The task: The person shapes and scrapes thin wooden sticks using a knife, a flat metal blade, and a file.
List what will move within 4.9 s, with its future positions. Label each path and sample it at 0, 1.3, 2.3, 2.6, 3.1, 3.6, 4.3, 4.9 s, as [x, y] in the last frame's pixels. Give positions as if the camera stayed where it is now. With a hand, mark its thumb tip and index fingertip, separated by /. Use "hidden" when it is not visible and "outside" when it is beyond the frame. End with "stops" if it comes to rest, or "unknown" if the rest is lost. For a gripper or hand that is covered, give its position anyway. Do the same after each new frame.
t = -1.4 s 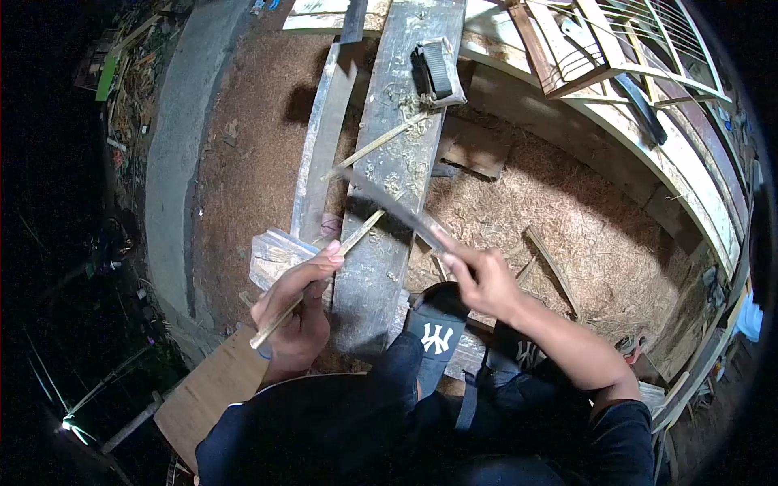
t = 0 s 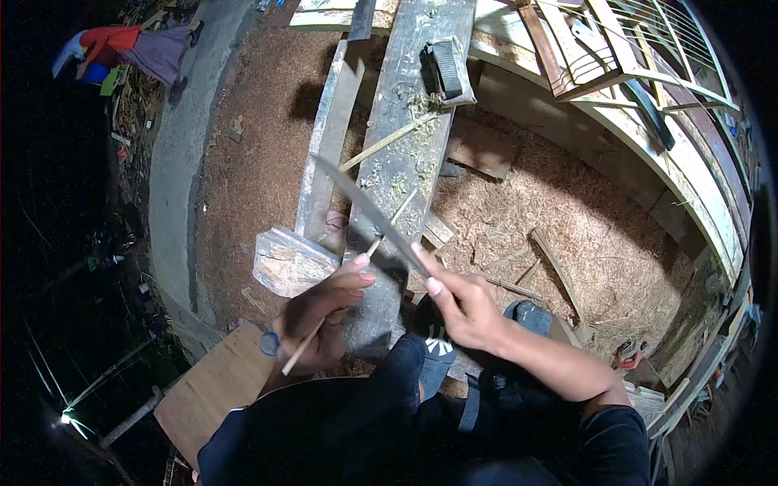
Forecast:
thin wooden stick: [359, 265] [354, 257] [337, 272] [343, 267] stops
long knife with curved black handle: [389, 231] [417, 216] [428, 214] [369, 258] [373, 250] [359, 272] [385, 245] [423, 226]
left hand: [332, 299]/[354, 291] [330, 280]/[343, 286] [325, 302]/[319, 279] [317, 288]/[311, 280] [314, 284]/[318, 276] [318, 289]/[319, 282] [320, 285]/[320, 275] [309, 285]/[316, 275]
right hand: [429, 286]/[417, 248] [446, 254]/[435, 221] [460, 258]/[453, 228] [414, 303]/[396, 261] [424, 298]/[407, 255] [416, 313]/[396, 272] [433, 288]/[417, 249] [450, 270]/[443, 234]

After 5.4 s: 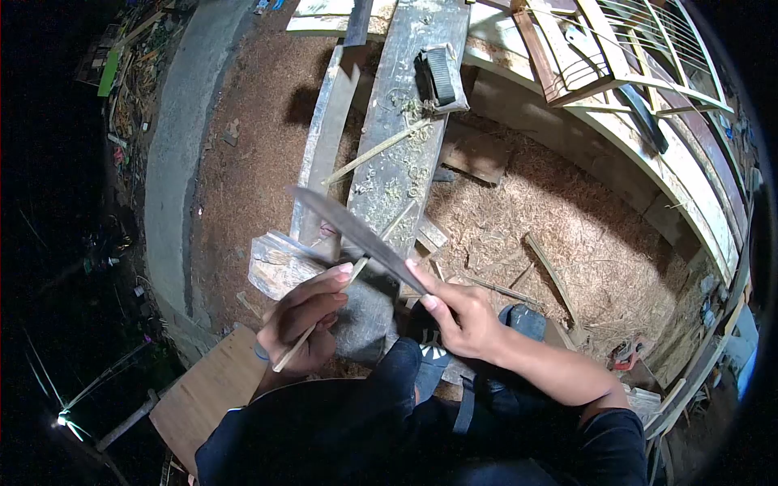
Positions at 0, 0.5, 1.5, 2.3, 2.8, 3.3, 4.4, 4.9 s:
thin wooden stick: [351, 275] [351, 277] [354, 274] [305, 271] [308, 287] [314, 288] [315, 274] [368, 255]
long knife with curved black handle: [383, 255] [419, 215] [382, 252] [376, 247] [328, 276] [354, 267] [470, 233] [529, 184]
left hand: [316, 305]/[336, 296] [320, 314]/[337, 302] [332, 318]/[339, 308] [272, 287]/[276, 265] [286, 303]/[286, 294] [295, 306]/[291, 298] [248, 290]/[263, 277] [278, 250]/[305, 243]
right hand: [427, 297]/[415, 256] [449, 264]/[440, 232] [431, 297]/[417, 255] [421, 298]/[409, 260] [379, 326]/[362, 282] [399, 309]/[385, 270] [459, 298]/[465, 263] [511, 248]/[505, 250]

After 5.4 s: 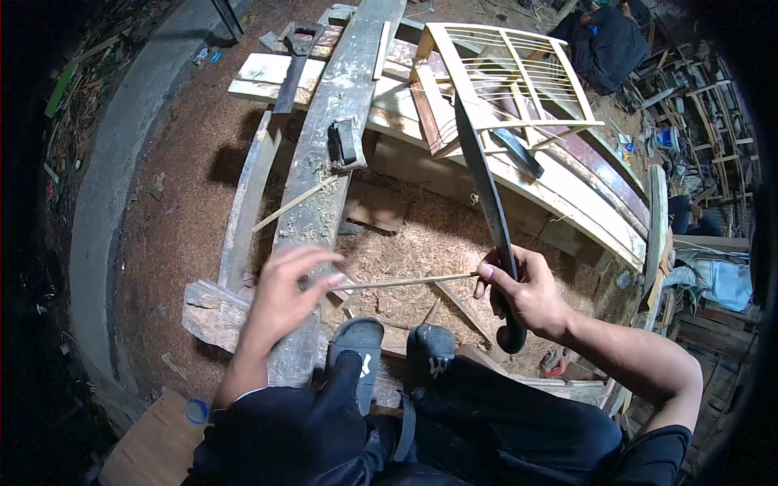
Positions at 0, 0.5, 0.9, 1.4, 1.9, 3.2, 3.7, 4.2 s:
thin wooden stick: [404, 282] [411, 279] [403, 292] [396, 300] [394, 295] [273, 282] [267, 280] [281, 279]
long knife with curved black handle: [492, 213] [480, 220] [403, 272] [427, 259] [483, 201] [318, 205] [308, 200] [312, 199]
left hand: [331, 277]/[338, 260] [400, 300]/[414, 271] [394, 296]/[394, 322] [402, 293]/[409, 306] [395, 302]/[408, 278] [280, 281]/[279, 255] [270, 275]/[282, 260] [276, 269]/[300, 266]
right hand: [481, 266]/[485, 273] [483, 259]/[480, 221] [443, 311]/[429, 275] [457, 298]/[450, 265] [494, 241]/[493, 211] [355, 232]/[329, 210] [348, 221]/[314, 200] [352, 224]/[317, 201]

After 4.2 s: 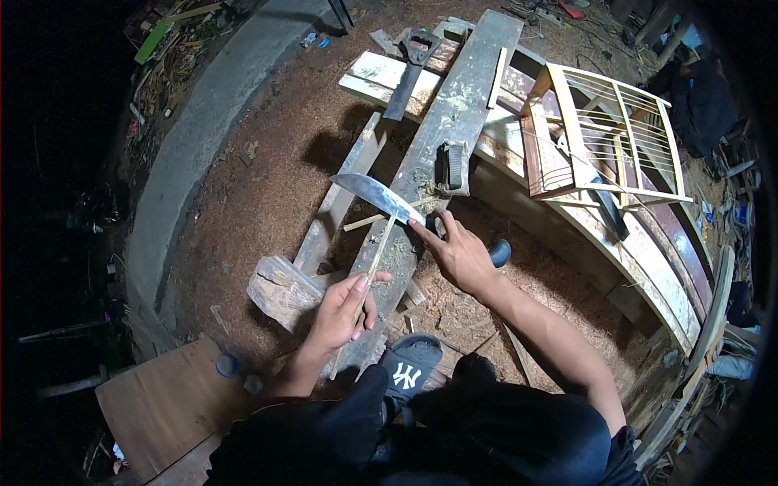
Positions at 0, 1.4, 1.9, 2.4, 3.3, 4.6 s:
thin wooden stick: [366, 287] [435, 288] [460, 298] [459, 319] [444, 330] [465, 360]
long knife with curved black handle: [411, 215] [425, 229] stops
flat metal cleaver with hole: [599, 192] [603, 195] [510, 296] [478, 303] [548, 283] [471, 352]
left hand: [364, 277]/[386, 278] [440, 289]/[453, 285] [464, 302]/[476, 284] [454, 317]/[458, 333] [440, 335]/[457, 314] [458, 361]/[455, 366]
right hand: [444, 248]/[416, 219] [602, 232]/[612, 207] [518, 330]/[524, 299] [488, 340]/[493, 306] [541, 324]/[560, 294] [487, 366]/[476, 370]

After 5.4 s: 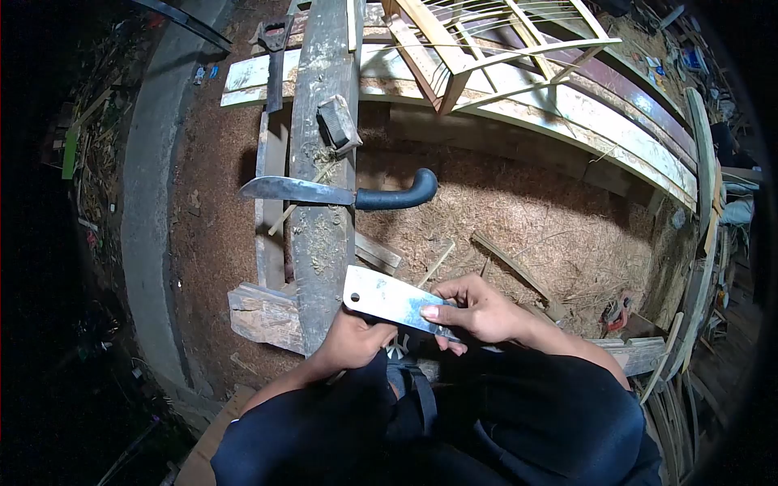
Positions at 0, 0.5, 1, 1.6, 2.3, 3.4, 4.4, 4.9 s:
thin wooden stick: [407, 304] [409, 313] [408, 308] [402, 307] [411, 314] [387, 306] [390, 298] [389, 299]
flat metal cleaver with hole: [404, 303] [421, 303] [401, 300] [422, 282] [420, 306] [441, 226] [423, 267] [441, 241]
left hand: [399, 318]/[402, 314] [404, 324]/[418, 322] [401, 321]/[409, 320] [404, 316]/[415, 305] [409, 322]/[406, 323] [401, 288]/[411, 278] [393, 283]/[406, 272] [397, 289]/[408, 282]
right hand: [424, 312]/[424, 327] [442, 312]/[440, 322] [423, 308]/[423, 322] [446, 292]/[445, 308] [437, 313]/[440, 327] [456, 255]/[459, 242] [446, 280]/[446, 269] [461, 266]/[457, 256]

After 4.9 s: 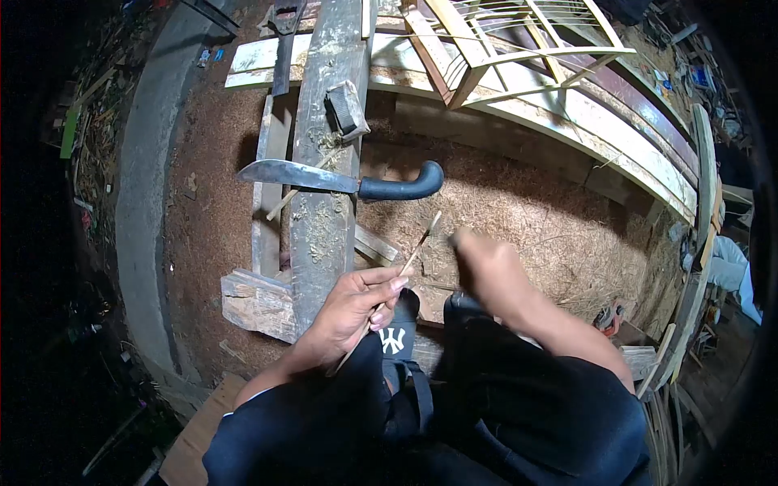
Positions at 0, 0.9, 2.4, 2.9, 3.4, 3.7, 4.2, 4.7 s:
flat metal cleaver with hole: [447, 234] [425, 248] [433, 237] [423, 254] [458, 197] [441, 209] [433, 222] [460, 209]
left hand: [400, 282]/[410, 275] [404, 276]/[396, 278] [393, 274]/[409, 277] [394, 273]/[409, 280] [394, 269]/[412, 285] [402, 274]/[416, 286] [397, 272]/[411, 284] [409, 279]/[425, 291]
right hand: [466, 261]/[463, 250] [454, 267]/[452, 254] [457, 259]/[454, 247] [458, 265]/[452, 257] [466, 219]/[464, 214] [452, 242]/[458, 233] [461, 251]/[464, 240] [467, 247]/[472, 230]

